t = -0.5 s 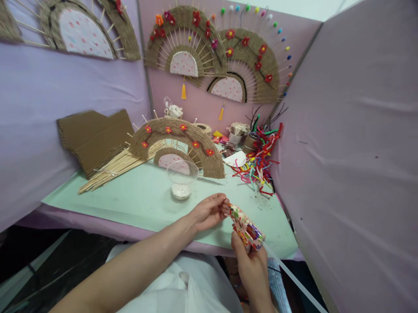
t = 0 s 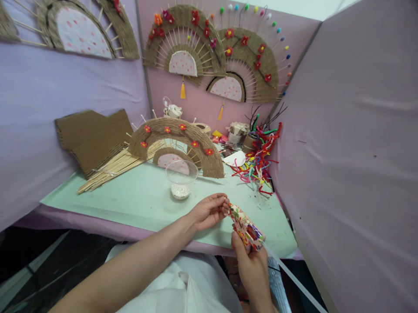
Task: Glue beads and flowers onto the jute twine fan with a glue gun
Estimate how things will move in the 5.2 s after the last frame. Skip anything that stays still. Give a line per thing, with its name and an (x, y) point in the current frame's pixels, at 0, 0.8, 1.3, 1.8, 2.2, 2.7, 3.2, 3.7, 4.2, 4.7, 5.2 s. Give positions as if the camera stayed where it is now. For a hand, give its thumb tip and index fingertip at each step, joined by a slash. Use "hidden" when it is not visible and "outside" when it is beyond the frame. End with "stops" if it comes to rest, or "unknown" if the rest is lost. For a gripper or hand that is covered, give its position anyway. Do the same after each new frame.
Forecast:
floral-patterned glue gun: (246, 230) (247, 230) (246, 230) (246, 229) (246, 230) (246, 229) (246, 229) (246, 229) (266, 225) (257, 208) (254, 209)
small white bead: hidden (228, 204) (227, 205) (228, 204) (227, 204) (228, 204) (228, 204) (228, 203) (226, 200) (233, 185) (236, 197)
left hand: (227, 199)/(226, 198) (228, 201)/(229, 203) (228, 202)/(228, 203) (228, 202)/(228, 203) (228, 202)/(228, 203) (228, 202)/(228, 203) (229, 203)/(229, 204) (228, 202)/(228, 204) (227, 201)/(226, 202) (236, 186)/(233, 186) (236, 195)/(235, 196)

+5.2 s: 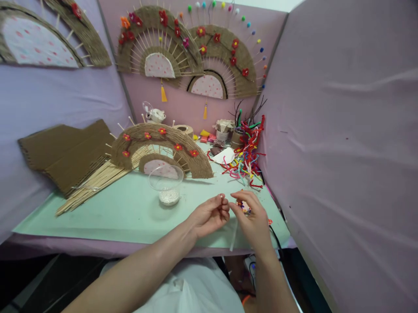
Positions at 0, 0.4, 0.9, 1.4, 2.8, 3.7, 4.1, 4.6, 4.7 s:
small white bead: (223, 197) (223, 200) (224, 202) (224, 203) (223, 204) (219, 178) stops
left hand: (222, 195)/(223, 196) (223, 198)/(224, 199) (225, 201)/(225, 204) (226, 202)/(225, 203) (222, 205)/(224, 208) (220, 201)/(221, 208) stops
right hand: (234, 202)/(233, 198) (227, 201)/(224, 199) (228, 204)/(225, 203) (227, 205)/(226, 205) (224, 208)/(224, 207) (216, 176)/(218, 173) stops

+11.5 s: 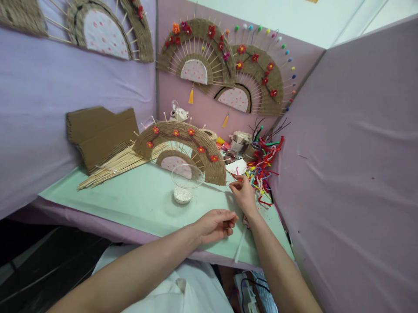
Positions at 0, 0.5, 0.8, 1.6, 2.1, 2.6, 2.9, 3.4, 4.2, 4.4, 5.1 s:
left hand: (236, 214)/(235, 219) (237, 214)/(235, 219) (237, 214)/(235, 218) (226, 194)/(225, 192) (223, 189)/(221, 187) (220, 186)/(221, 185) (217, 184)/(220, 181) (221, 184)/(221, 179) stops
right hand: (231, 185)/(235, 178) (233, 185)/(237, 179) (237, 185)/(240, 181) (244, 183)/(240, 183) (238, 190)/(238, 183) stops

